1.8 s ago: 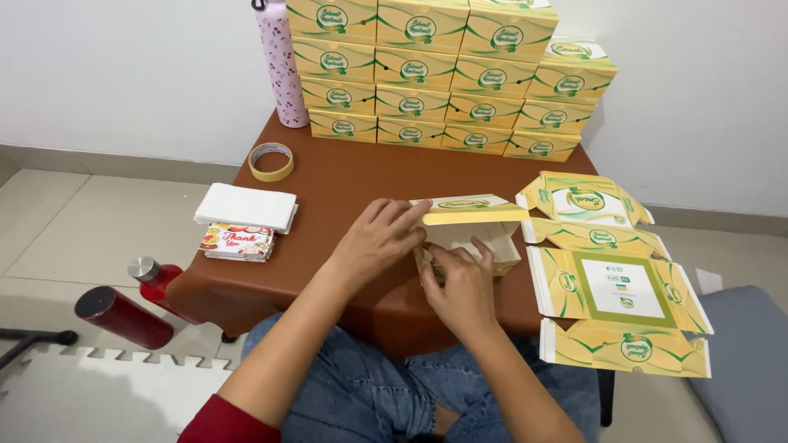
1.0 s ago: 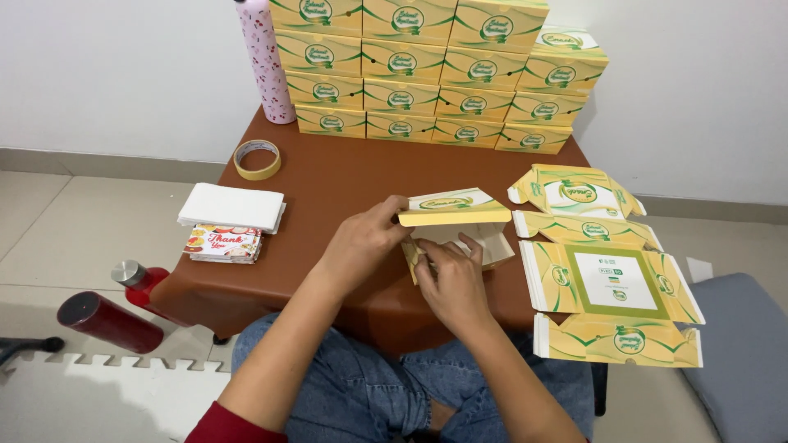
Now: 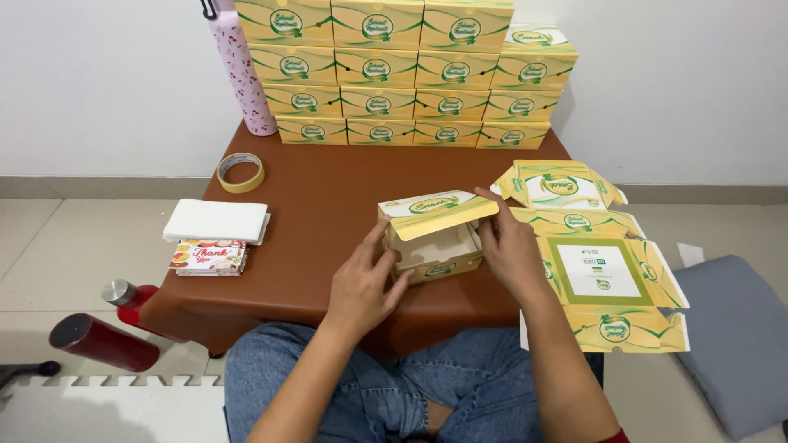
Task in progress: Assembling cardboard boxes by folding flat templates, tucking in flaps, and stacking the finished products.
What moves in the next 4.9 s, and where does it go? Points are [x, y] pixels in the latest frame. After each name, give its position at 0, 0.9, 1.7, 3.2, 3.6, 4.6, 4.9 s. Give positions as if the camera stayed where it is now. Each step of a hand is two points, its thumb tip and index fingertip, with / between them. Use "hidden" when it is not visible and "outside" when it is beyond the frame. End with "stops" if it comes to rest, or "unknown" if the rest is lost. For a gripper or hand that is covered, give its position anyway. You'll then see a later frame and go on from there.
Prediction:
yellow snack box: [433, 234] [410, 223] stops
left hand: [407, 269]/[394, 259] [448, 272]/[428, 242] [446, 252]/[445, 240] [446, 258]/[445, 248] [448, 258]/[442, 255] stops
right hand: [487, 223]/[477, 191] [455, 234]/[459, 204] [469, 230]/[461, 202] [456, 238]/[463, 199] [460, 242]/[458, 201] [461, 244]/[453, 204] [470, 242]/[461, 210]

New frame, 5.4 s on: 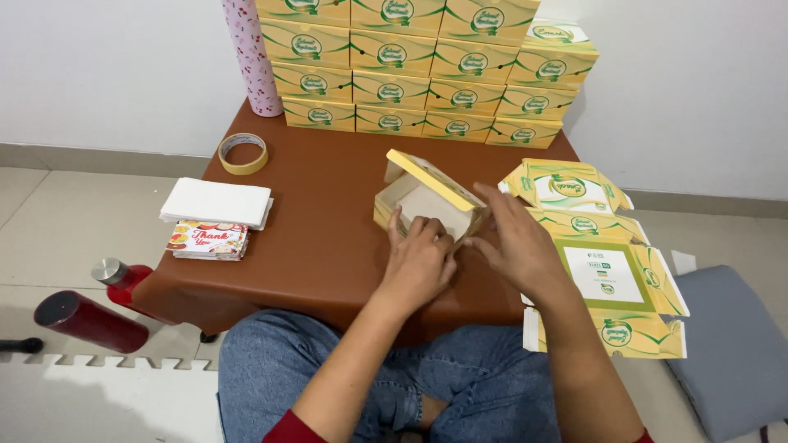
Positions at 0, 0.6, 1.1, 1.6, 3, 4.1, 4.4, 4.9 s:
yellow snack box: [428, 203] [439, 212] [433, 215] [428, 214] [452, 234] [466, 225] stops
left hand: [448, 257]/[445, 250] [434, 253]/[427, 248] [435, 254]/[424, 250] [442, 260]/[439, 250] [437, 308]/[448, 297] [407, 254]/[434, 195] [420, 243]/[440, 212] [433, 261]/[440, 232]
right hand: [478, 246]/[477, 185] [453, 236]/[462, 229] [465, 238]/[462, 226] [469, 239]/[466, 243] [525, 266]/[506, 224] [430, 275]/[458, 249] [428, 263]/[445, 247] [467, 270]/[464, 252]

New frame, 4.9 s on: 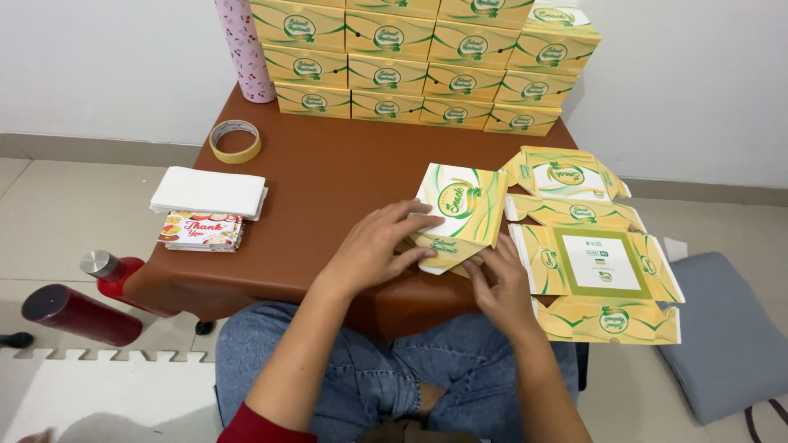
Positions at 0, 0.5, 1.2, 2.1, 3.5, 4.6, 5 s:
yellow snack box: [461, 218] [460, 224] [459, 222] [441, 219] [421, 226] stops
left hand: [431, 255]/[437, 225] [435, 238]/[434, 217] [434, 248]/[437, 213] [378, 243]/[402, 213] [393, 253]/[387, 233] [383, 252]/[390, 236] [384, 254]/[389, 239]
right hand: [464, 263]/[462, 245] [432, 289]/[439, 269] [454, 257]/[459, 255] [482, 251]/[454, 242] [465, 257]/[460, 247] stops

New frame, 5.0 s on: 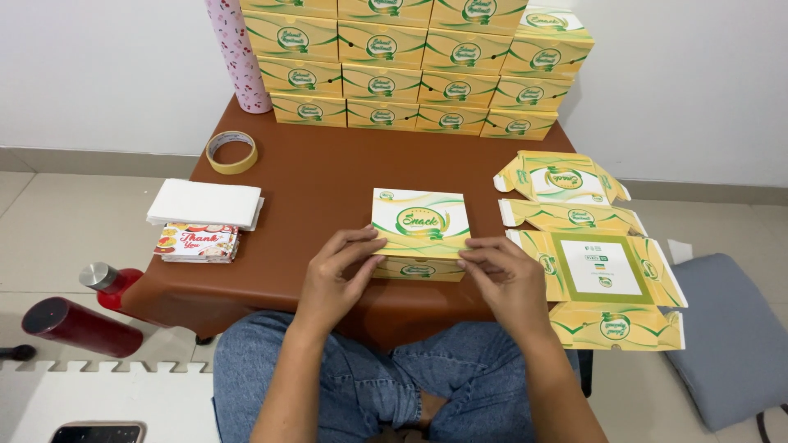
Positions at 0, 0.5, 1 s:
yellow snack box: [420, 234] [424, 226] [525, 134]
left hand: [382, 257]/[387, 242] [380, 257]/[386, 237] [484, 168]/[485, 152]
right hand: [462, 263]/[459, 254] [469, 278]/[466, 250] [557, 195]/[566, 162]

